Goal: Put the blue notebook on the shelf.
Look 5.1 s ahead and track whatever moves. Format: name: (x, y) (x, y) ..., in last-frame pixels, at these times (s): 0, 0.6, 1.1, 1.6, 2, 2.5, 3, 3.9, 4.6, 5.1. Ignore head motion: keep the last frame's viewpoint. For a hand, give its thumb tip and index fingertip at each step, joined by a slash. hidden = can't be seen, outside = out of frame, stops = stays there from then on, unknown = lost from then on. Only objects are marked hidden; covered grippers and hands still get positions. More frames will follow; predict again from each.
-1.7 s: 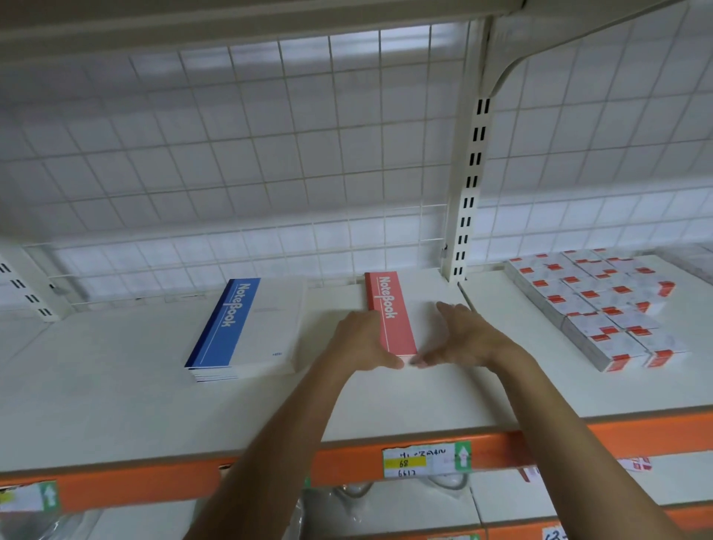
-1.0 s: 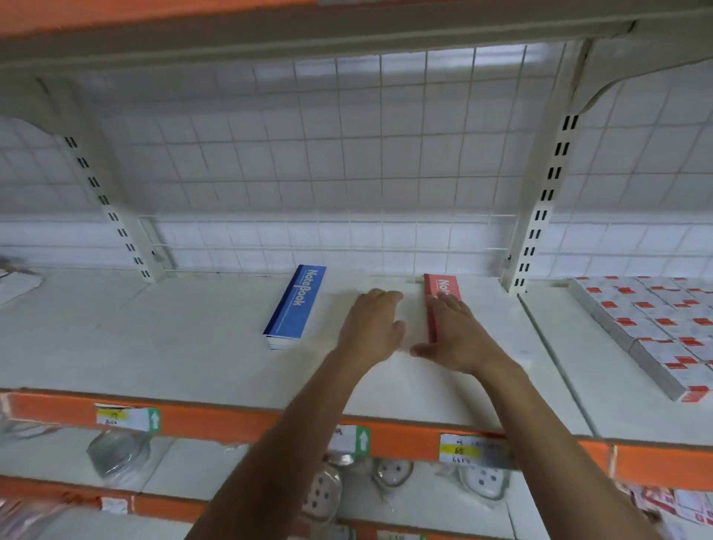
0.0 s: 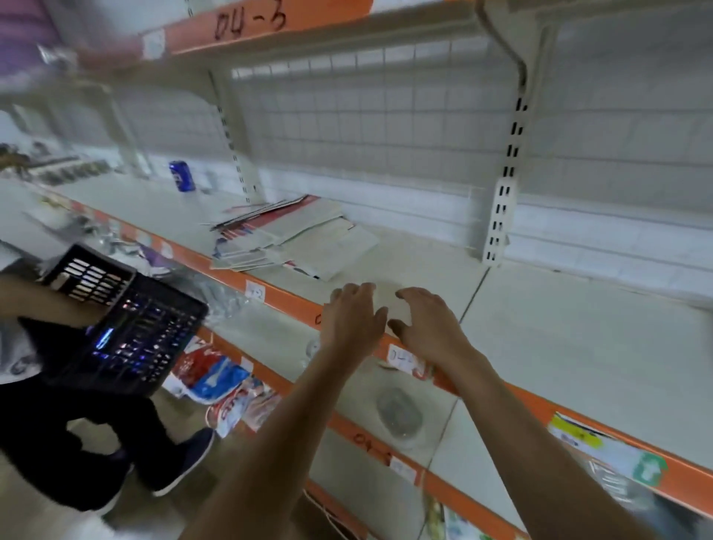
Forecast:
bunch of blue and white notebooks: hidden hidden (262, 198) (262, 198) (274, 199) (274, 199) (282, 192) (303, 174) (326, 179) (315, 196)
bunch of red and white notebooks: hidden hidden (285, 191) (245, 191) (289, 203) (313, 244) (215, 193) stops
left hand: (384, 303)/(370, 279) (284, 215)/(276, 202) (256, 207)/(248, 212) (271, 199)/(285, 192) (264, 200)/(260, 193) (282, 210)/(279, 211) (264, 162)/(279, 171) (265, 171)/(267, 165) (308, 215)/(321, 192) (282, 207)/(298, 208)
right hand: (390, 319)/(397, 287) (306, 238)/(311, 222) (262, 207)/(261, 200) (266, 206)/(287, 189) (347, 207)/(361, 198) (364, 244)/(378, 236) (309, 201)/(305, 193) (328, 179)/(335, 179) (325, 183)/(320, 180) (350, 176)/(334, 183)

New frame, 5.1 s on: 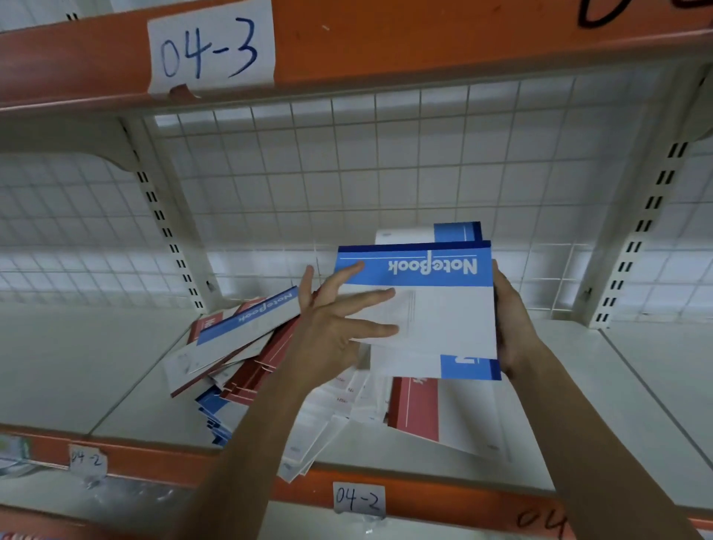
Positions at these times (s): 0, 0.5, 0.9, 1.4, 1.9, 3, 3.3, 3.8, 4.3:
bunch of blue and white notebooks: (421, 303) (425, 330) (421, 315) (436, 320) (439, 329) (596, 355) (701, 332) outside outside
left hand: (361, 330)/(394, 326) (371, 311)/(369, 313) (296, 316)/(258, 308) (305, 323)/(299, 314) (375, 330)/(388, 328) (563, 357)/(555, 361) (638, 329)/(614, 332) outside outside
right hand: (477, 263)/(449, 277) (460, 272)/(436, 296) (440, 305)/(434, 299) (444, 309)/(443, 305) (472, 284)/(451, 311) (619, 404)/(620, 379) outside outside outside

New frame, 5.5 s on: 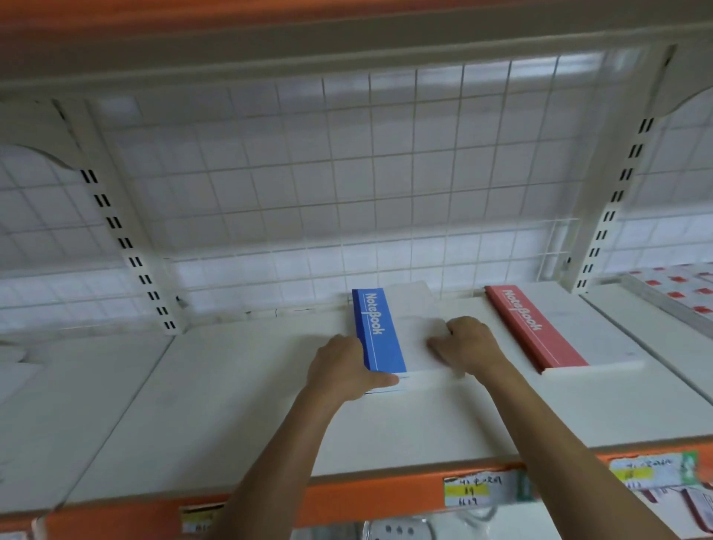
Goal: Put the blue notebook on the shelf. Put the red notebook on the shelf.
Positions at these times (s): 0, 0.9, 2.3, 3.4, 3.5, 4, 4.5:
left hand: (397, 378)/(368, 355) (389, 392)/(365, 364) (329, 332)/(320, 350) (366, 380)/(335, 372) (335, 358)/(312, 359) (66, 390)/(35, 365) outside
right hand: (432, 338)/(445, 347) (433, 386)/(431, 342) (353, 325)/(347, 311) (418, 373)/(407, 305) (369, 369)/(364, 304) (73, 425)/(90, 369) outside

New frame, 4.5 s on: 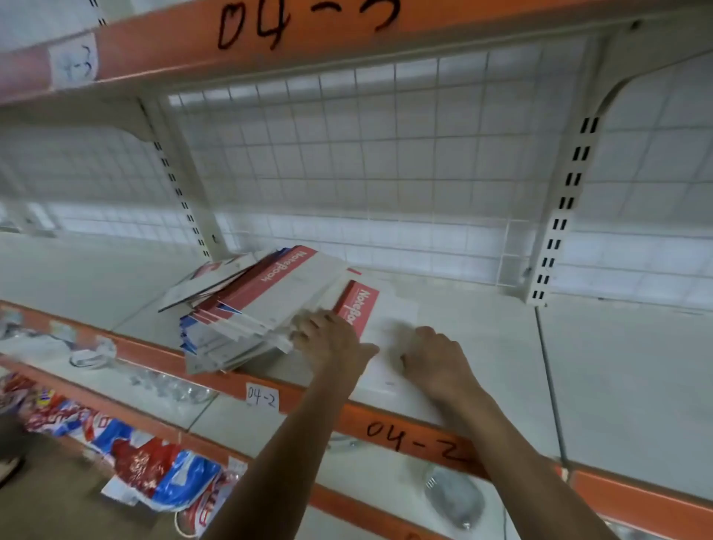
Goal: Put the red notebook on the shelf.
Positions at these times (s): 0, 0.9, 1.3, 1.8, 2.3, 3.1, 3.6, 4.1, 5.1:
bunch of red and white notebooks: (373, 328) (411, 307) (434, 329) (438, 314) (456, 307) (576, 308) outside outside outside
left hand: (372, 342)/(319, 309) (399, 328)/(404, 310) (319, 315)/(291, 277) (454, 325)/(441, 343) (423, 308)/(415, 291) (518, 363)/(510, 321) outside outside outside
right hand: (404, 353)/(415, 344) (440, 305)/(425, 302) (448, 332)/(438, 315) (446, 325)/(440, 313) (476, 330)/(471, 300) (602, 385)/(597, 344) outside outside outside

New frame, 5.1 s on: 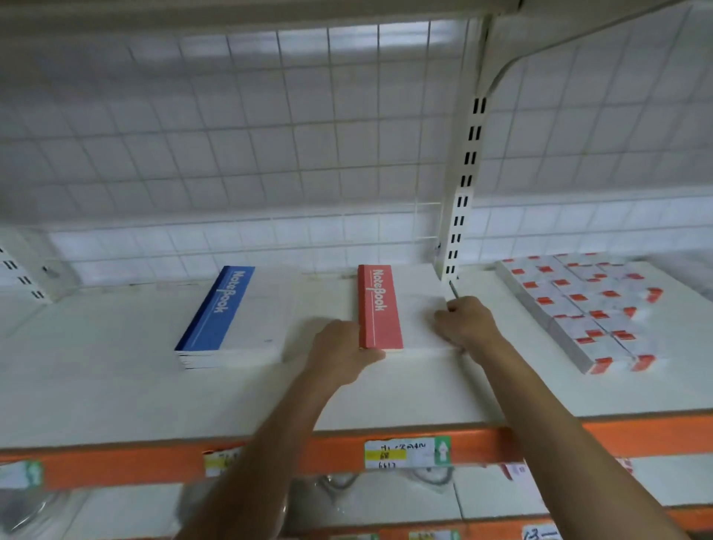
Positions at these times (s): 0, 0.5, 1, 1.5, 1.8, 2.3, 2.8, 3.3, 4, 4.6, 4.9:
left hand: (385, 351)/(373, 340) (383, 357)/(368, 331) (381, 358)/(359, 344) (201, 343)/(190, 315) outside outside outside outside outside outside outside
right hand: (442, 316)/(447, 325) (428, 354)/(432, 313) (408, 359)/(438, 295) (199, 381)/(204, 321) outside outside outside outside outside outside outside

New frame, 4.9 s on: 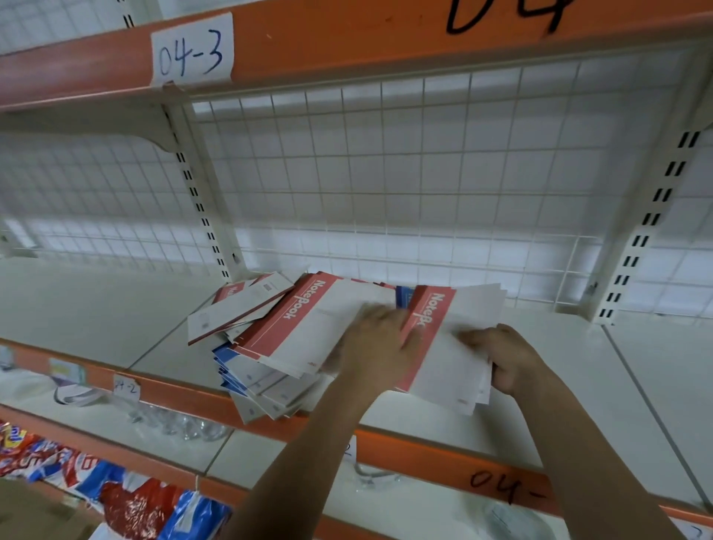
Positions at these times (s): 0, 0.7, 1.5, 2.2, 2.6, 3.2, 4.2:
bunch of red and white notebooks: (443, 343) (490, 334) (584, 329) outside outside outside outside
left hand: (419, 327)/(403, 322) (457, 310)/(420, 284) (527, 349)/(523, 340) outside outside outside outside
right hand: (457, 339)/(450, 329) (508, 327)/(499, 309) (589, 367)/(590, 338) outside outside outside outside

